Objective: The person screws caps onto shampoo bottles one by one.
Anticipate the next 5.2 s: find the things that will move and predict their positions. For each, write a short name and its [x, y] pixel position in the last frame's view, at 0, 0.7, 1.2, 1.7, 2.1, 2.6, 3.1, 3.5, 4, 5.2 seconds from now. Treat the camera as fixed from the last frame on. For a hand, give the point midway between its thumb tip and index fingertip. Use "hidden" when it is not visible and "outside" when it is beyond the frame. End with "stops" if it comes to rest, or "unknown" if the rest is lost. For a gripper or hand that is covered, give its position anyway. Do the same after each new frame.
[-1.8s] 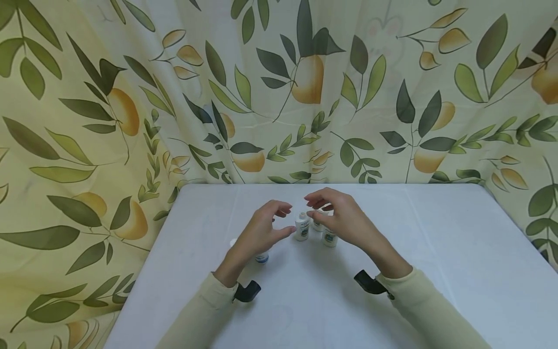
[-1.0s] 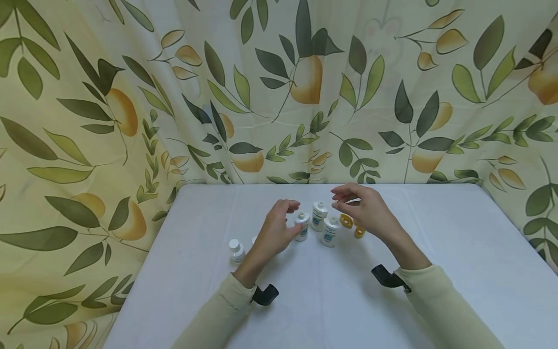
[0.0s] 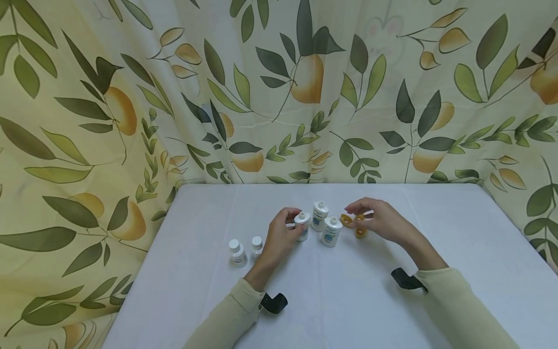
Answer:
small white shampoo bottle with blue label: [302, 226] [301, 225] [302, 225] [302, 225] [301, 224] [300, 222] [301, 219] [299, 215] [294, 209] [291, 208]
yellow oval bottle cap: [359, 232] [359, 232] [360, 231] [359, 231] [359, 231] [357, 231] [356, 228] [356, 222] [355, 214] [348, 198]
left hand: [313, 218] [314, 224] [314, 226] [314, 228] [313, 228] [314, 227] [314, 224] [313, 219] [307, 215] [303, 214]
right hand: [358, 218] [369, 225] [372, 227] [371, 227] [370, 228] [367, 229] [366, 231] [368, 224] [363, 215] [353, 199]

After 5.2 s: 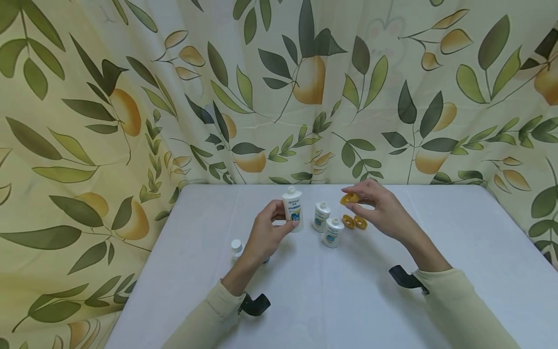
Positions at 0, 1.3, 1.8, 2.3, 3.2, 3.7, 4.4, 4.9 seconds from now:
small white shampoo bottle with blue label: [293, 208] [306, 213] [310, 216] [312, 217] [312, 217] [312, 216] [309, 217] [309, 219]
yellow oval bottle cap: [350, 199] [333, 190] [321, 191] [315, 195] [315, 197] stops
left hand: [304, 214] [317, 220] [321, 222] stops
right hand: [355, 200] [338, 193] [332, 192] [326, 196] [324, 197] stops

